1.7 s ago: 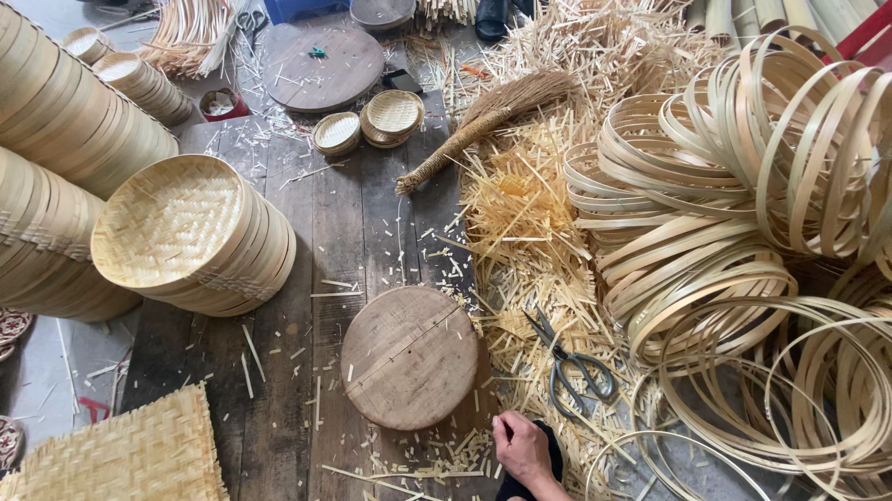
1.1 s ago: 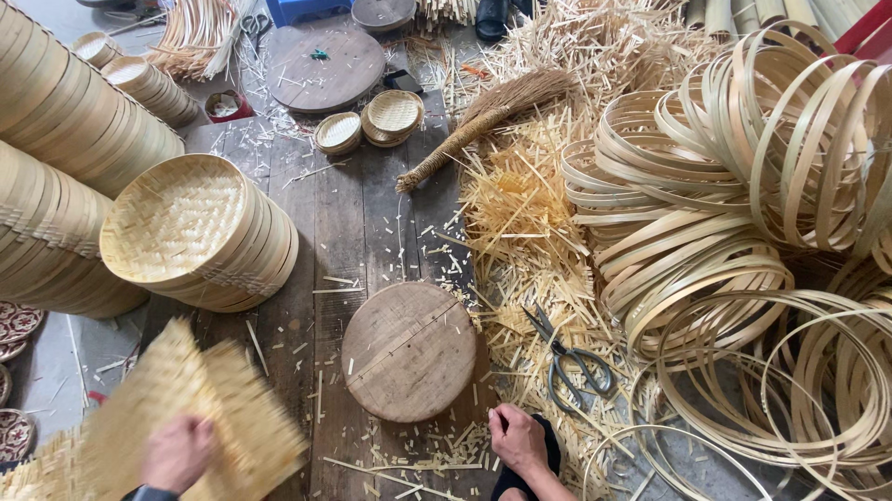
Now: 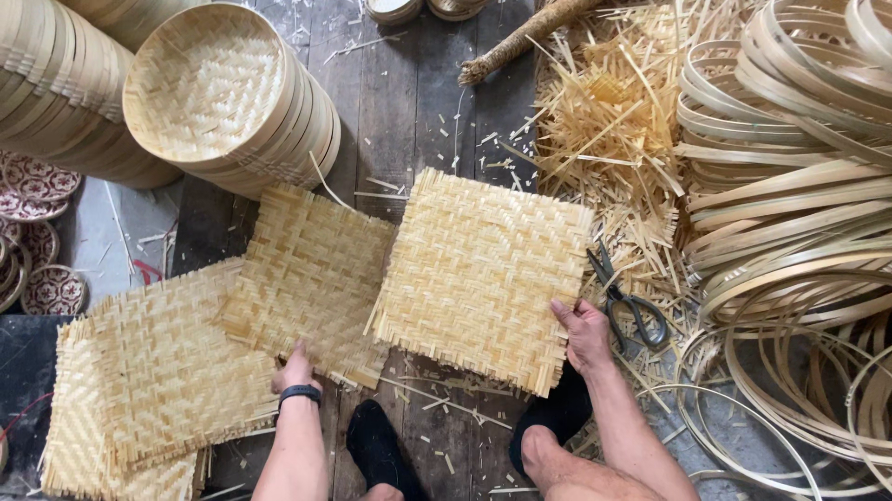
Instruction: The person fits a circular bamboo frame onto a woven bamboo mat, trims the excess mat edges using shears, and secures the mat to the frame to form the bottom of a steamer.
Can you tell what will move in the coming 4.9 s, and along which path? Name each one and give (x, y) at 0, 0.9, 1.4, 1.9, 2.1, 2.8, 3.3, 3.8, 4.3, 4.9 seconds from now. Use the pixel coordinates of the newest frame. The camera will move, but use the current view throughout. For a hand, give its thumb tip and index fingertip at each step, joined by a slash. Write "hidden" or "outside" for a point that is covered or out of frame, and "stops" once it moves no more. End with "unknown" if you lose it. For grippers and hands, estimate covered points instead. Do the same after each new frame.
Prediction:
fine-weave bamboo mat: hidden hidden hidden (508, 282) (459, 288) (453, 273) (486, 265) (458, 273) (461, 274) (472, 282)
square woven bamboo mat: (481, 278) (468, 278) (477, 275) (346, 279) (203, 361) (220, 353) stops
square woven bamboo mat: (309, 285) (86, 456) stops
circular bamboo frame: hidden hidden hidden hidden hidden hidden hidden hidden outside (762, 389)
left hand: (301, 340)/(287, 368) (355, 295)/(339, 283) (403, 280)/(375, 277) (237, 324)/(213, 314) (162, 391)/(80, 410) (386, 288)/(366, 285) (423, 303)/(423, 311) (387, 290)/(375, 287) (392, 291)/(365, 280) (445, 291)/(428, 270)
right hand: (555, 305)/(555, 296) (553, 286)/(563, 284) (551, 287)/(549, 286) (539, 291)/(538, 293) (533, 291)/(532, 294) (453, 317)/(455, 278) (466, 318)/(468, 280) (481, 301)/(484, 266) (619, 475)/(657, 458) outside/(855, 492)

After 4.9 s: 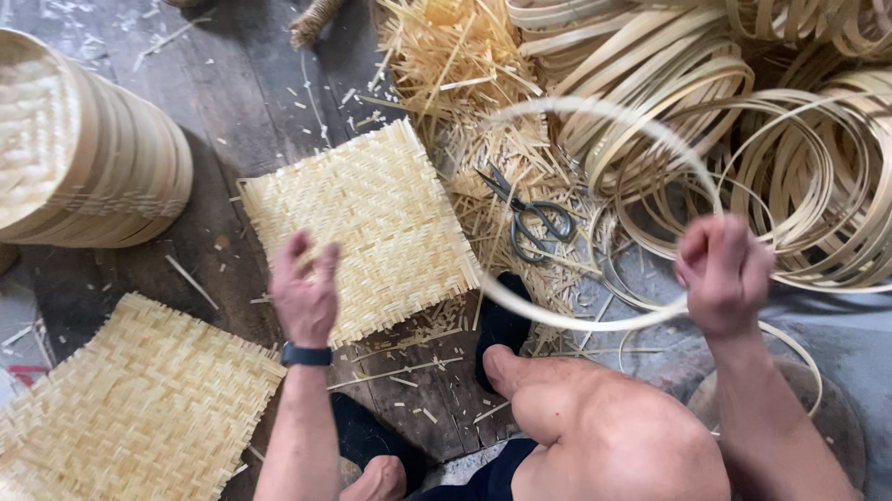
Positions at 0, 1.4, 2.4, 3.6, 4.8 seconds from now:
circular bamboo frame: (599, 213) (396, 226) (405, 264) (350, 199) (372, 230)
left hand: (329, 247)/(310, 237) (270, 261)/(304, 265) (280, 268)/(301, 286) (249, 275)/(277, 279) (307, 273)/(296, 269)
right hand: (718, 227)/(679, 258) (486, 146)/(478, 171) (465, 167)/(471, 201) (471, 170)/(447, 173) (440, 203)/(442, 196)

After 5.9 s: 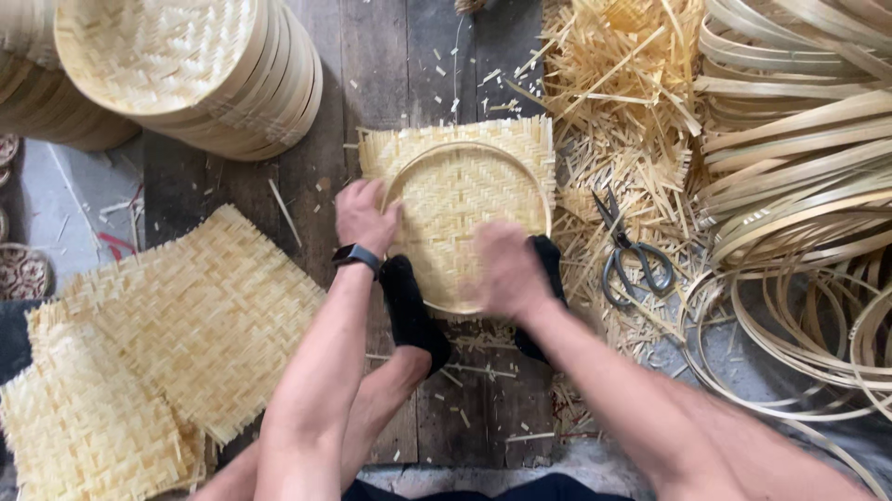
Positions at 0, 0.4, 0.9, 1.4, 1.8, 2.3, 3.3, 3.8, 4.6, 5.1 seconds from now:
fine-weave bamboo mat: (457, 209) (472, 222) (467, 229) (462, 256) (460, 252) (461, 250) (472, 223) (449, 228) (435, 237) (450, 249)
circular bamboo frame: (464, 227) (478, 229) (469, 237) (464, 243) (462, 238) (465, 237) (468, 223) (450, 236) (444, 239) (468, 250)
left hand: (405, 208)/(389, 187) (465, 147)/(464, 143) (465, 150)/(467, 147) (470, 143)/(453, 162) (465, 143)/(450, 163) (466, 143)/(455, 162) (383, 170)/(393, 208) (371, 216)/(360, 222) (348, 228)/(367, 235) (335, 208)/(386, 219)
right hand: (483, 270)/(484, 247) (448, 316)/(440, 272) (444, 265)/(446, 238) (482, 147)/(480, 149) (517, 155)/(513, 183) (509, 139)/(519, 150) (421, 262)/(416, 213) (437, 307)/(432, 269) (530, 212)/(521, 223) (584, 204)/(544, 208)

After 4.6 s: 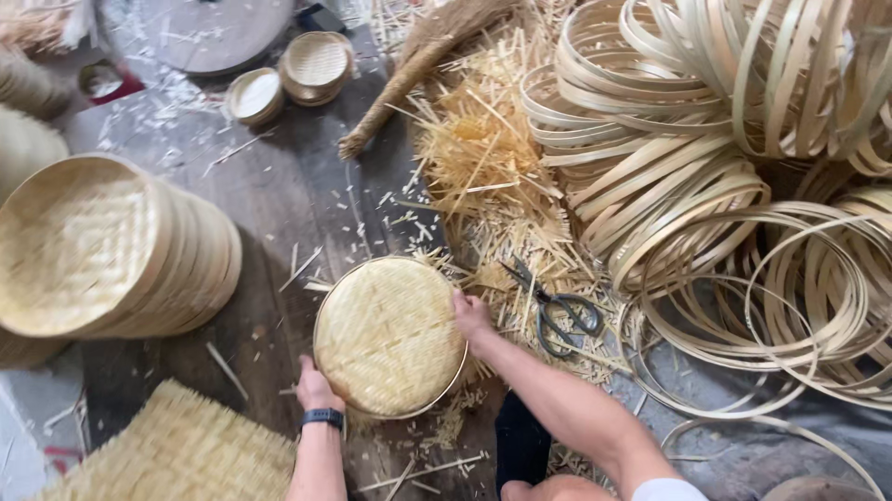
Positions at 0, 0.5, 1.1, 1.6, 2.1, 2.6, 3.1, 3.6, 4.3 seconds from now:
fine-weave bamboo mat: (390, 335) (404, 341) (413, 355) (400, 351) (406, 349) (405, 350) (400, 349) (402, 347) (407, 348)
circular bamboo frame: (390, 337) (404, 341) (413, 355) (400, 351) (406, 349) (404, 347) (400, 349) (402, 347) (407, 348)
round wooden mold: hidden (403, 337) (413, 354) (400, 349) (405, 347) (404, 346) (398, 348) (401, 345) (406, 347)
dark metal shears: (553, 306) (553, 306) (539, 317) (505, 311) (493, 317) (473, 305) (465, 305) (471, 303) (493, 313)
left hand: (301, 352)/(323, 353) (279, 339)/(328, 335) (437, 310)/(375, 321) (448, 347)/(407, 308) (450, 365)/(428, 311) (438, 381)/(440, 327) (458, 348)/(409, 323) (451, 376)/(420, 327) (450, 345)/(393, 318)
right hand: (455, 292)/(453, 303) (484, 275)/(458, 287) (554, 347)/(564, 326) (500, 326)/(517, 306) (495, 323)/(514, 315) (486, 312)/(499, 293) (482, 310)/(498, 306) (491, 301)/(502, 304) (496, 315)/(511, 298)

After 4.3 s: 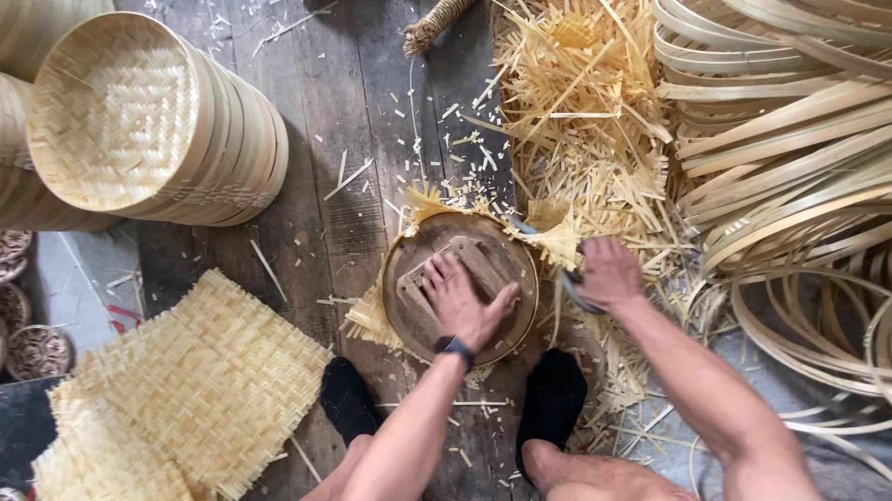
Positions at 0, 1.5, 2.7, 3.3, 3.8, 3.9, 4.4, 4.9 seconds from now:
round wooden mold: (459, 287) (457, 289) (457, 290) (454, 294) (454, 296) (454, 297) stops
dark metal shears: (564, 264) (547, 264) (569, 258) (541, 252) (530, 244) (522, 244) (513, 243) (627, 256)
left hand: (508, 294)/(449, 253) (479, 343)/(489, 276) (496, 336)/(473, 273) (472, 353)/(480, 288) (446, 352)/(478, 305) (446, 350)/(479, 307) (438, 357)/(478, 317) (448, 353)/(480, 320)
right hand: (567, 266)/(589, 249) (550, 252)/(574, 244) (579, 252)/(587, 253) (572, 256)/(576, 241) (554, 258)/(558, 247) (547, 259)/(556, 251) (538, 246)/(545, 236) (615, 259)/(625, 259)

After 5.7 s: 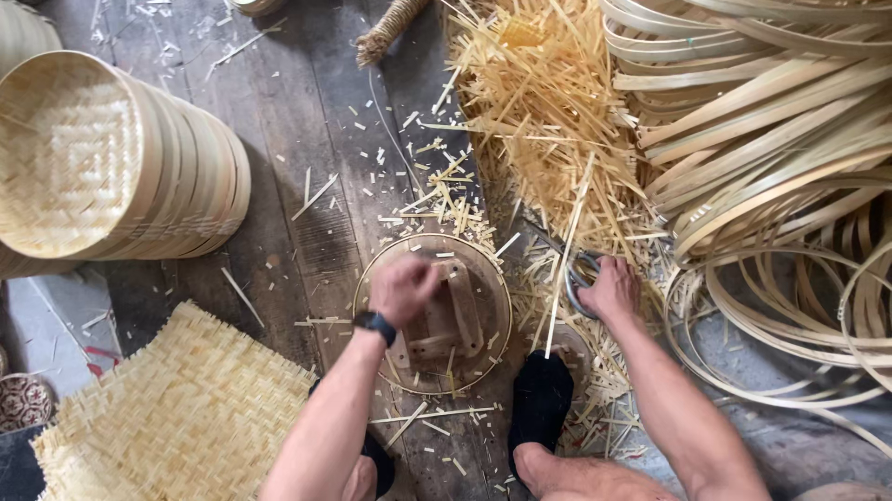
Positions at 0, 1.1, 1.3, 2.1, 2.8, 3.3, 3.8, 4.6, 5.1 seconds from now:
fine-weave bamboo mat: (433, 312) (429, 310) (428, 313) (435, 281) (410, 289) (369, 282) (400, 284) (412, 230) (15, 178)
circular bamboo frame: (433, 312) (429, 310) (428, 313) (435, 281) (410, 289) (369, 282) (400, 284) (412, 230) (15, 178)
round wooden mold: (433, 312) (429, 309) (427, 311) (436, 279) (416, 266) (513, 329) (484, 326) (450, 321) (450, 321)
left hand: (435, 271)/(433, 271) (375, 267)/(372, 268) (371, 268)/(366, 270) (422, 348)/(416, 351) (394, 320)/(376, 321) (318, 299)/(319, 281) (302, 249)/(315, 277) (398, 312)/(406, 291) (118, 234)/(121, 202)
right hand: (575, 288)/(600, 263) (504, 308)/(509, 304) (504, 308)/(510, 305) (515, 284)/(516, 283) (434, 287)/(441, 262) (540, 269)/(506, 252) (525, 281)/(487, 286) (516, 342)/(519, 345) (513, 341)/(515, 341)

